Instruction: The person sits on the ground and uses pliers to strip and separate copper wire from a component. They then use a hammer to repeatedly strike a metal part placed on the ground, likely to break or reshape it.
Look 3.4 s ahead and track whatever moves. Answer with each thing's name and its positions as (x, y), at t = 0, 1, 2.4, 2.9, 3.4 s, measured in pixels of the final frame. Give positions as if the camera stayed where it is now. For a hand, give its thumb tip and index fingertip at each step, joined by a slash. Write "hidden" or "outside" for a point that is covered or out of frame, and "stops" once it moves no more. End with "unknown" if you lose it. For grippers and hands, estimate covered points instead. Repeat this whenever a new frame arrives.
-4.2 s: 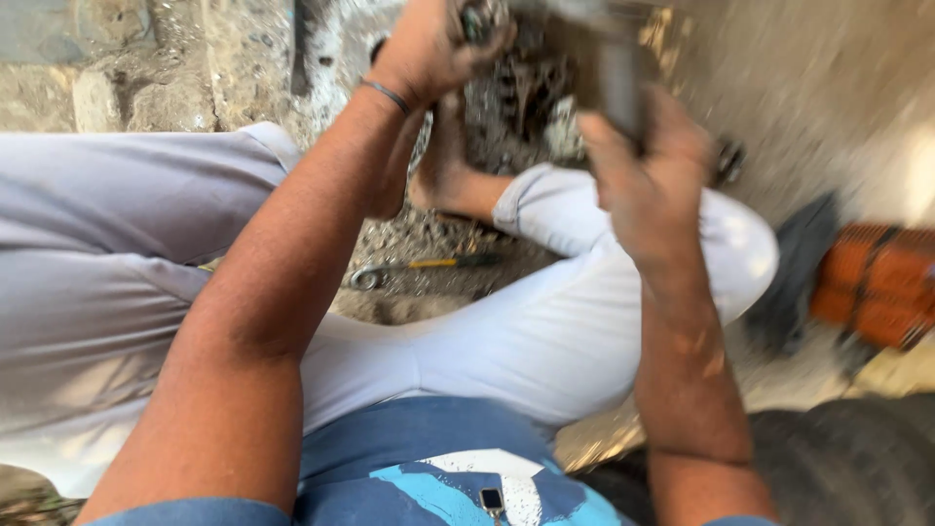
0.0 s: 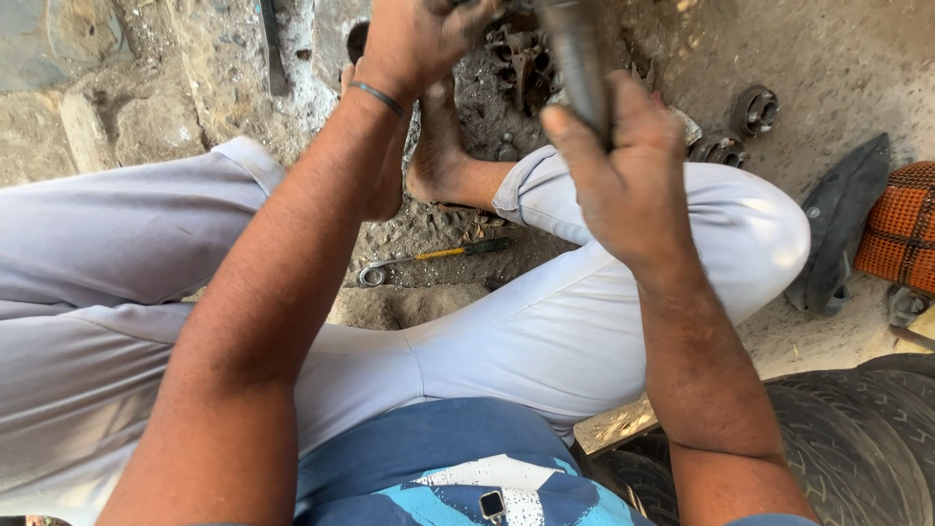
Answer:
hammer with steel pipe handle: (579, 61) (734, 9) (717, 66) (711, 74) (701, 70)
left hand: outside/(479, 3) outside unknown
right hand: (554, 114)/(569, 126) (693, 87)/(666, 102) (673, 103)/(653, 131) (679, 93)/(648, 139) (649, 116)/(639, 134)

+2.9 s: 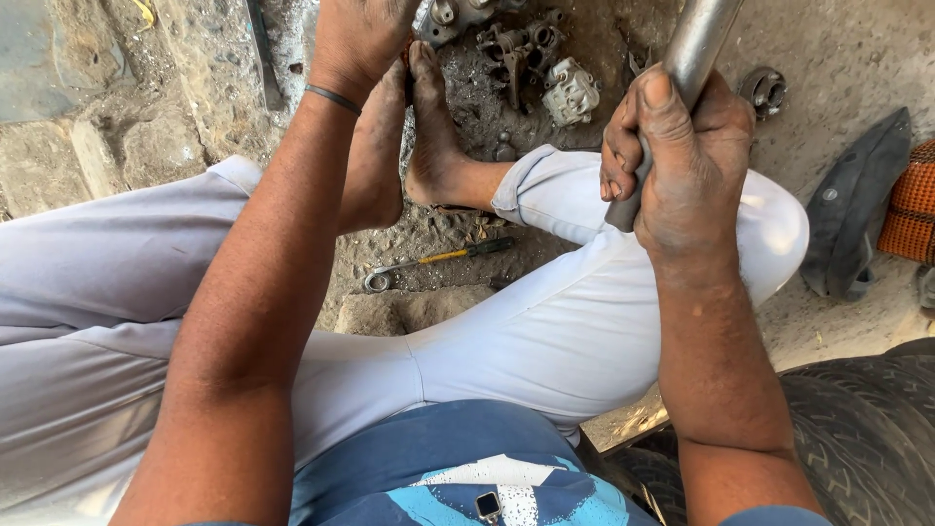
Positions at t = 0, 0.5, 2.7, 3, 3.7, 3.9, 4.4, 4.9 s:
hammer with steel pipe handle: (692, 61) (681, 58) (574, 67) (602, 84) (597, 105) (597, 53) (599, 25) (580, 45)
long thin screwdriver: hidden hidden hidden (405, 85) (378, 138) hidden hidden hidden
small component with copper winding: (395, 40) (395, 40) (395, 40) (397, 43) (400, 48) (387, 43) (341, 81) hidden
right hand: (660, 84)/(635, 132) (631, 109)/(625, 128) (556, 89)/(553, 116) (586, 75)/(574, 102) (585, 81)/(570, 105) (588, 53)/(582, 82) (592, 1)/(579, 31) outside/(528, 22)

